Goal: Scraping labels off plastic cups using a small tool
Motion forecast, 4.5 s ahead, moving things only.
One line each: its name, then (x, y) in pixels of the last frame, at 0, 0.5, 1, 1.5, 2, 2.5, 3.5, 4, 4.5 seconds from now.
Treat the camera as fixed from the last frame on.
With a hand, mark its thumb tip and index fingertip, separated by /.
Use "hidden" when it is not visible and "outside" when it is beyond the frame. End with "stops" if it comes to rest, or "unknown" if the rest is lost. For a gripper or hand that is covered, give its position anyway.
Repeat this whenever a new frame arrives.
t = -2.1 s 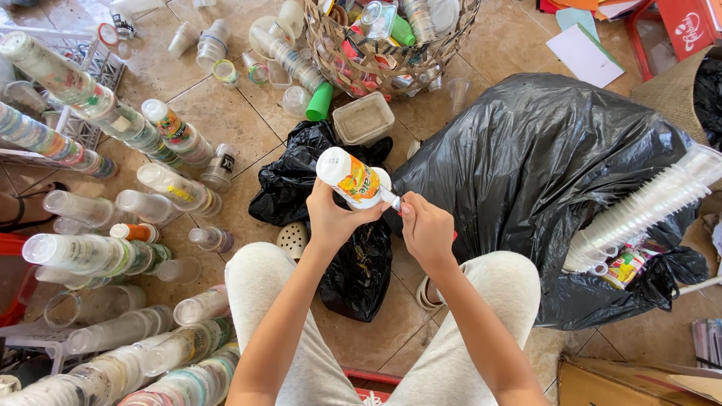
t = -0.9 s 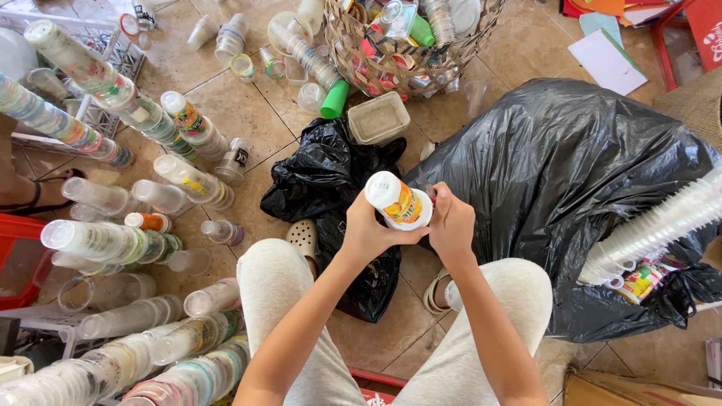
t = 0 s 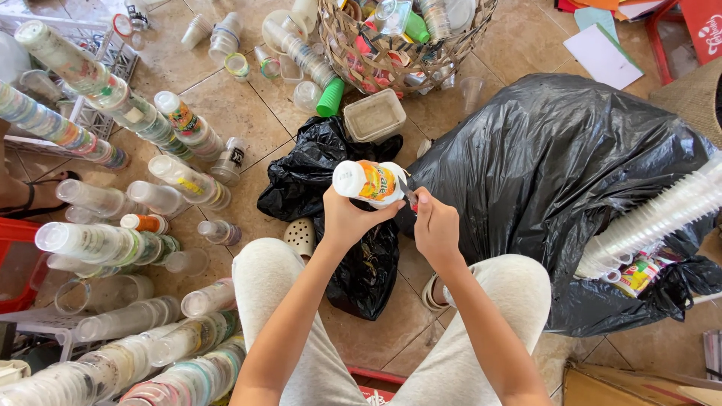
white plastic cup with orange label: (370, 183) (370, 188) (375, 198) (380, 193) (376, 197) (356, 193) (364, 191) (365, 187) (380, 187)
red utility knife: (413, 201) (417, 202) (422, 207) (427, 207) (434, 209) (424, 212) (400, 211) (432, 205) (433, 208)
left hand: (401, 205)/(374, 166) (401, 208)/(377, 170) (401, 222)/(384, 177) (401, 223)/(383, 167) (387, 224)/(376, 182) (380, 216)/(356, 178) (382, 214)/(364, 174) (379, 203)/(366, 165) (385, 201)/(369, 159)
right hand: (428, 192)/(415, 212) (434, 192)/(416, 211) (438, 192)/(421, 215) (443, 200)/(415, 208) (410, 199)/(412, 209) (397, 209)/(397, 205) (380, 214)/(394, 226) (407, 189)/(403, 186) (407, 196)/(406, 192)

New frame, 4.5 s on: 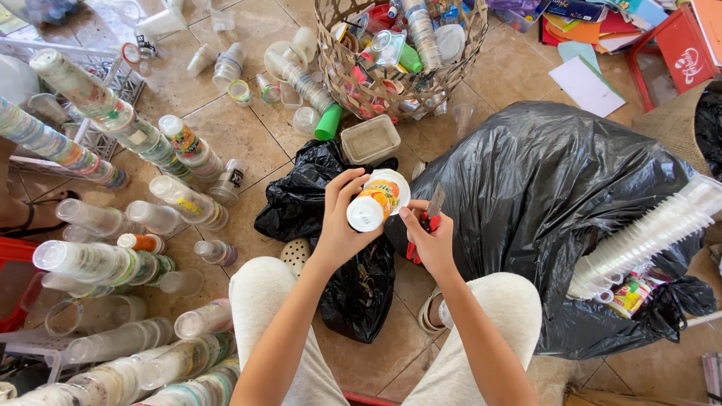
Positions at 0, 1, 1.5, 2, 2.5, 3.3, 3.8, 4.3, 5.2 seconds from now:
white plastic cup with orange label: (378, 202) (375, 205) (377, 204) (382, 204) (405, 224) (373, 209) (396, 226) (379, 213) (395, 221)
red utility knife: (430, 222) (419, 219) (417, 223) (420, 225) (439, 213) (416, 226) (426, 219) (419, 229) (436, 229)
left hand: (383, 216)/(367, 175) (394, 221)/(373, 187) (397, 227)/(376, 191) (400, 232)/(379, 194) (412, 263)/(404, 216) (388, 233)/(371, 195) (403, 256)/(390, 209) (392, 240)/(380, 198) (404, 253)/(398, 205)
right hand: (404, 211)/(403, 207) (431, 205)/(425, 229) (438, 212)/(419, 234) (440, 209)/(419, 240) (457, 195)/(431, 221) (422, 219)/(419, 240) (444, 209)/(420, 236) (438, 211)/(420, 242) (468, 205)/(416, 221)

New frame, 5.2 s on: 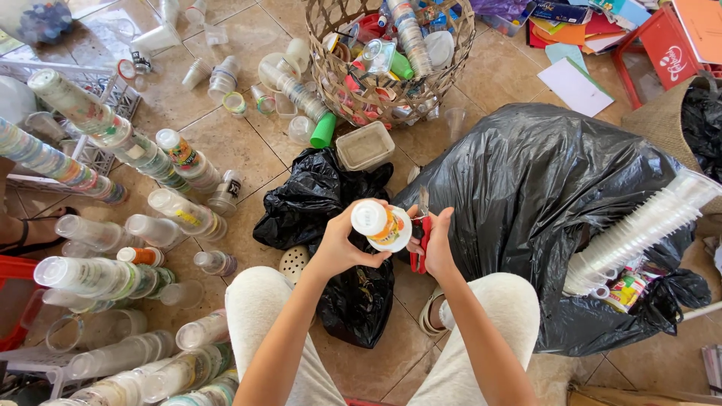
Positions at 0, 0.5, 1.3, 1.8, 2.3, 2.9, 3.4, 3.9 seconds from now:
white plastic cup with orange label: (381, 224) (373, 205) (358, 213) (361, 215) (365, 218) (360, 214) (357, 218) (361, 222)
red utility knife: (423, 231) (415, 229) (406, 228) (408, 230) (411, 228) (406, 229) stops
left hand: (391, 256)/(383, 209) (394, 238)/(368, 192) (388, 241)/(362, 202) (388, 244)/(363, 206) (392, 248)/(368, 210) (387, 243)/(363, 209) (385, 251)/(364, 207) (384, 256)/(367, 207)
right hand: (454, 207)/(404, 224) (404, 212)/(397, 223) (421, 217)/(407, 236) (425, 218)/(412, 240) (428, 218)/(415, 239) (424, 218)/(409, 239) (421, 221)/(407, 243) (425, 217)/(402, 243)

